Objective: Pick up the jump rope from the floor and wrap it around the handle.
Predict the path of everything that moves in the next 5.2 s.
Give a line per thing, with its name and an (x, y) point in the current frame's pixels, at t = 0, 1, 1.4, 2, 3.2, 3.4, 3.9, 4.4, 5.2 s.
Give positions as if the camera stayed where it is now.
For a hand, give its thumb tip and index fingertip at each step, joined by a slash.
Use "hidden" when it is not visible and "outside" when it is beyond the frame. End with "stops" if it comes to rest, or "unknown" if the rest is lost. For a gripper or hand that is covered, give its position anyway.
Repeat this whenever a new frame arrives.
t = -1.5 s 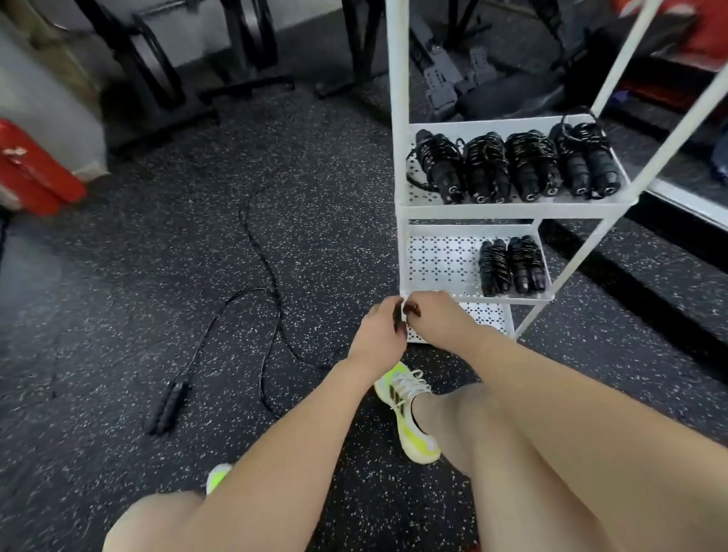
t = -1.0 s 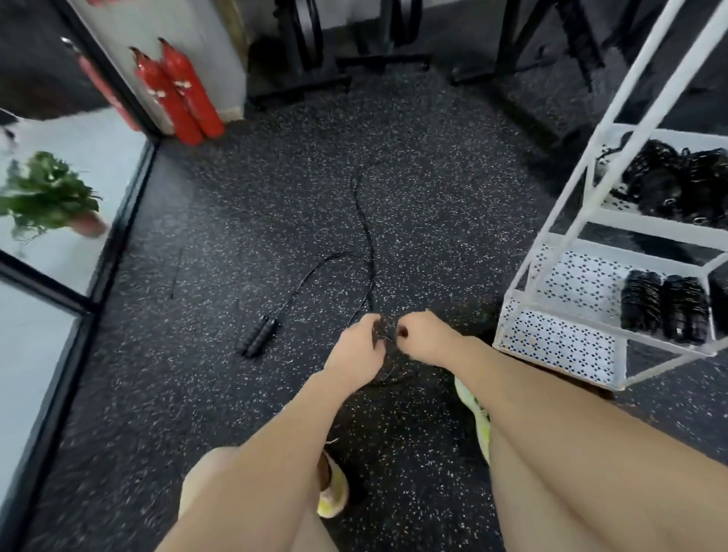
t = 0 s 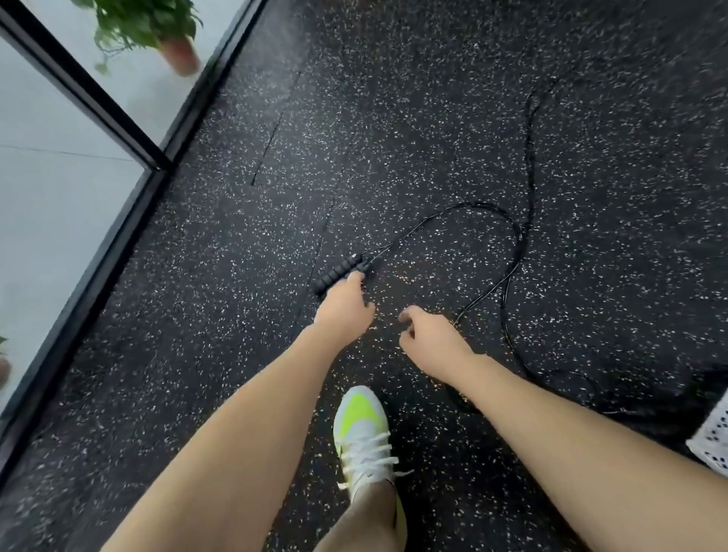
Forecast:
black jump rope with foam handles: (340, 274) (363, 286) (432, 293) (709, 373) (621, 348) (631, 353) (711, 318) (686, 276) (699, 278)
left hand: (370, 301)/(360, 273) (369, 302)/(349, 288) (438, 311)/(427, 298) outside (651, 393)/(691, 331) (651, 386)/(695, 314) outside outside outside
right hand: (404, 329)/(400, 318) (411, 331)/(404, 325) (466, 339)/(459, 328) outside outside outside outside outside outside

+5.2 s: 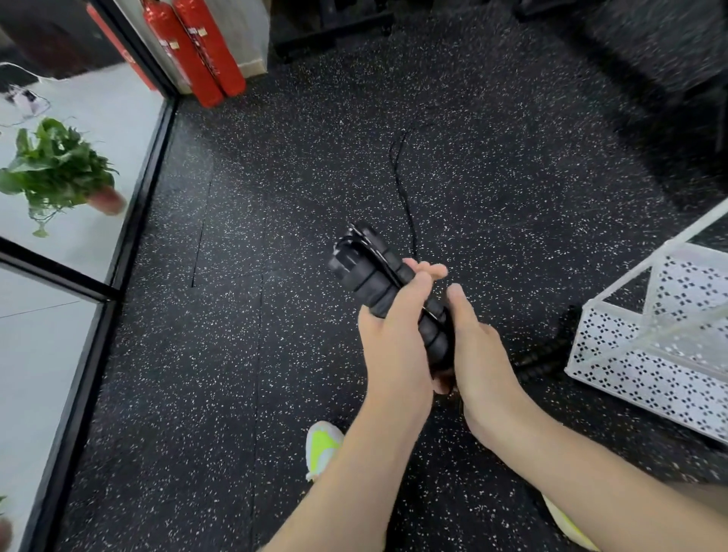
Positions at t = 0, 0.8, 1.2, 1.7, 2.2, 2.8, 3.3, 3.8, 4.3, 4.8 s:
black jump rope with foam handles: (389, 291) (438, 336) (437, 348) (441, 344) (424, 328) (417, 306) (410, 322) (448, 359) (457, 327) (416, 294)
left hand: (430, 282)/(425, 270) (467, 386)/(449, 291) (439, 370)/(425, 332) (438, 363)/(421, 331) (427, 356)/(411, 322) (435, 328)/(412, 317) (400, 333)/(389, 309) (436, 362)/(440, 333) (457, 351)/(464, 301) (432, 318)/(415, 297)
right hand: (451, 285)/(409, 328) (449, 283)/(480, 327) (440, 294)/(471, 336) (440, 293)/(462, 335) (472, 292)/(476, 316) (451, 304)/(433, 315) (438, 345)/(423, 333) (468, 332)/(465, 318) (485, 280)/(466, 284) (446, 304)/(438, 323)

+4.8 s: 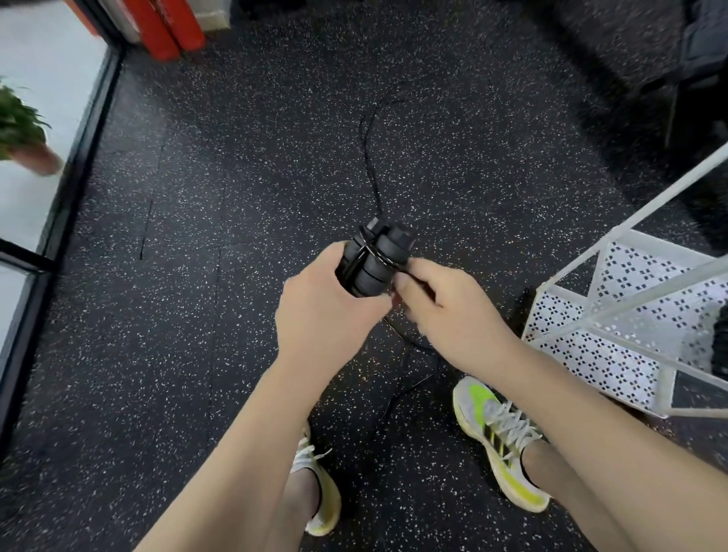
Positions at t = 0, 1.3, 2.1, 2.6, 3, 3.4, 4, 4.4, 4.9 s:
black jump rope with foam handles: (369, 266) (397, 335) (387, 297) (357, 273) (380, 272) (360, 274) (406, 324) (419, 313) (388, 252)
left hand: (385, 292)/(367, 270) (385, 349)/(386, 319) (390, 333)/(397, 273) (376, 299)/(355, 277) (378, 311)/(351, 246) (360, 297)/(348, 265) (388, 343)/(410, 288) (398, 347)/(421, 275) (396, 303)/(375, 242)
right hand: (399, 278)/(390, 297) (414, 289)/(407, 283) (411, 296)/(387, 286) (386, 297)/(378, 314) (386, 277)/(401, 305) (384, 319)/(401, 330) (416, 308)/(429, 290) (437, 264)/(434, 271) (415, 259)/(411, 283)

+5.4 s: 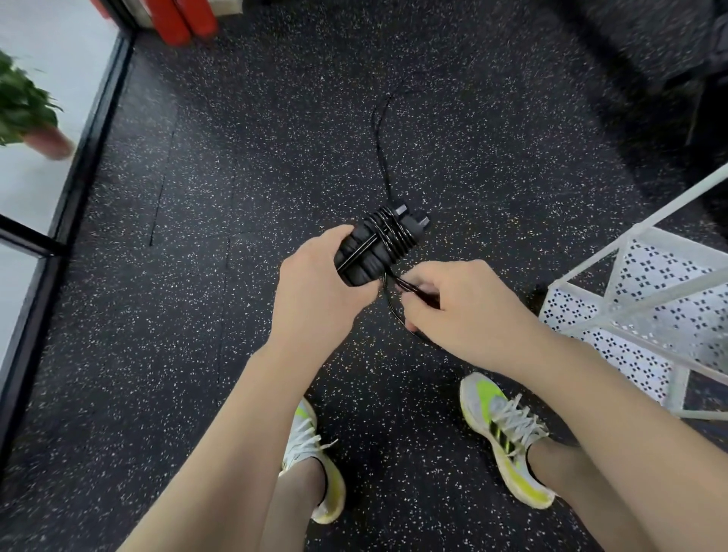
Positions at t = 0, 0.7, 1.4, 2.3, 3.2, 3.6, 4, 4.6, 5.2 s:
black jump rope with foam handles: (374, 249) (435, 313) (451, 286) (387, 250) (443, 319) (449, 319) (457, 309) (400, 236) (395, 242)
left hand: (369, 281)/(370, 250) (416, 336)/(433, 284) (434, 332)/(447, 251) (388, 285)/(375, 251) (425, 346)/(424, 311) (423, 343)/(443, 295) (434, 347)/(449, 284) (416, 276)/(387, 231) (380, 285)/(362, 226)
right hand: (406, 294)/(406, 312) (447, 292)/(456, 274) (463, 252)/(455, 266) (409, 296)/(400, 294) (454, 288)/(455, 280) (460, 282)/(457, 278) (464, 267)/(449, 274) (413, 275)/(405, 298) (407, 291)/(394, 278)

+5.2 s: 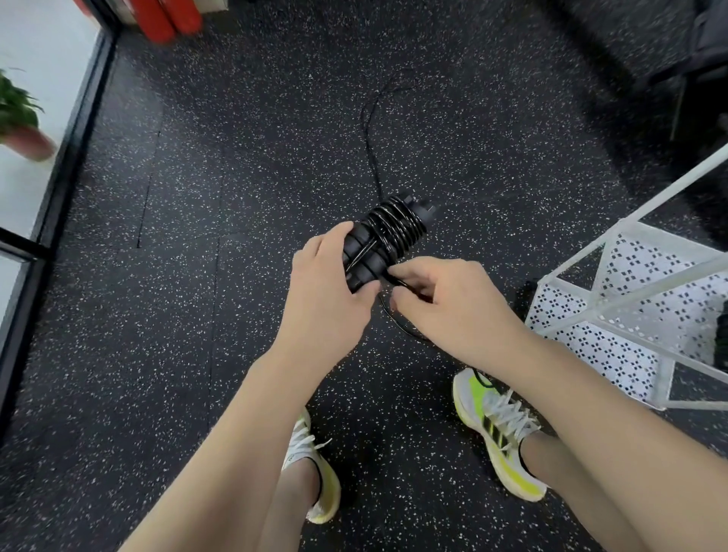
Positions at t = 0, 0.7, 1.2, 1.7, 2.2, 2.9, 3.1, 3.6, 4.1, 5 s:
black jump rope with foam handles: (382, 241) (420, 315) (450, 282) (394, 228) (410, 216) (390, 222) (360, 217) (387, 227) (393, 227) (407, 226)
left hand: (369, 284)/(349, 225) (383, 346)/(407, 288) (398, 340)/(410, 264) (397, 277)/(367, 223) (399, 272)/(377, 213) (399, 270)/(382, 215) (380, 256)/(363, 217) (400, 270)/(383, 218) (416, 269)/(403, 219) (418, 272)/(405, 214)
right hand: (395, 290)/(382, 277) (421, 281)/(413, 274) (449, 274)/(439, 288) (394, 280)/(390, 298) (394, 249)/(413, 288) (399, 255)/(401, 277) (417, 283)/(394, 248) (410, 269)/(404, 259) (411, 262)/(408, 247) (419, 254)/(422, 245)

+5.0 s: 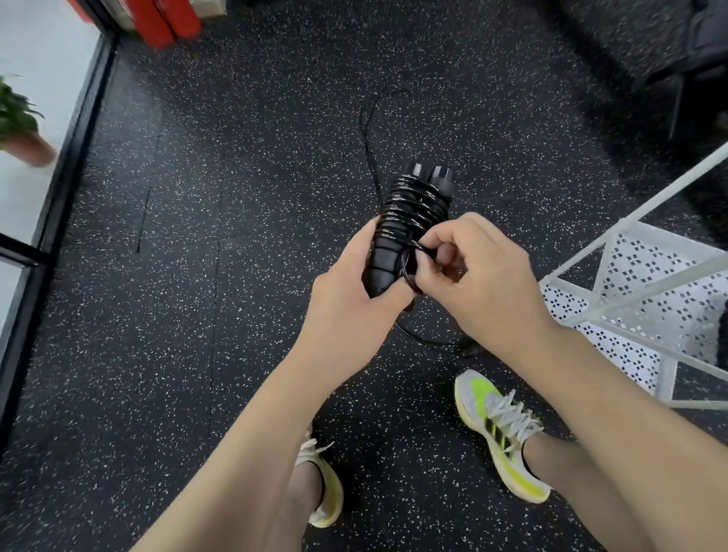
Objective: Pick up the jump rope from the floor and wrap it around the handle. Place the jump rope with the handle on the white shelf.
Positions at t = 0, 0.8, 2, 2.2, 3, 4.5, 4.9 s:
black jump rope with foam handles: (407, 229) (406, 236) (409, 254) (410, 261) (405, 246) (590, 342) outside
left hand: (418, 274)/(405, 216) (396, 257)/(407, 251) (398, 274)/(402, 255) (399, 278)/(403, 261) (398, 265)/(405, 249) (619, 363)/(557, 322) outside
right hand: (419, 256)/(422, 248) (420, 253)/(425, 252) (422, 262)/(418, 267) (426, 273)/(422, 274) (430, 247)/(419, 223) (611, 320)/(609, 347) outside

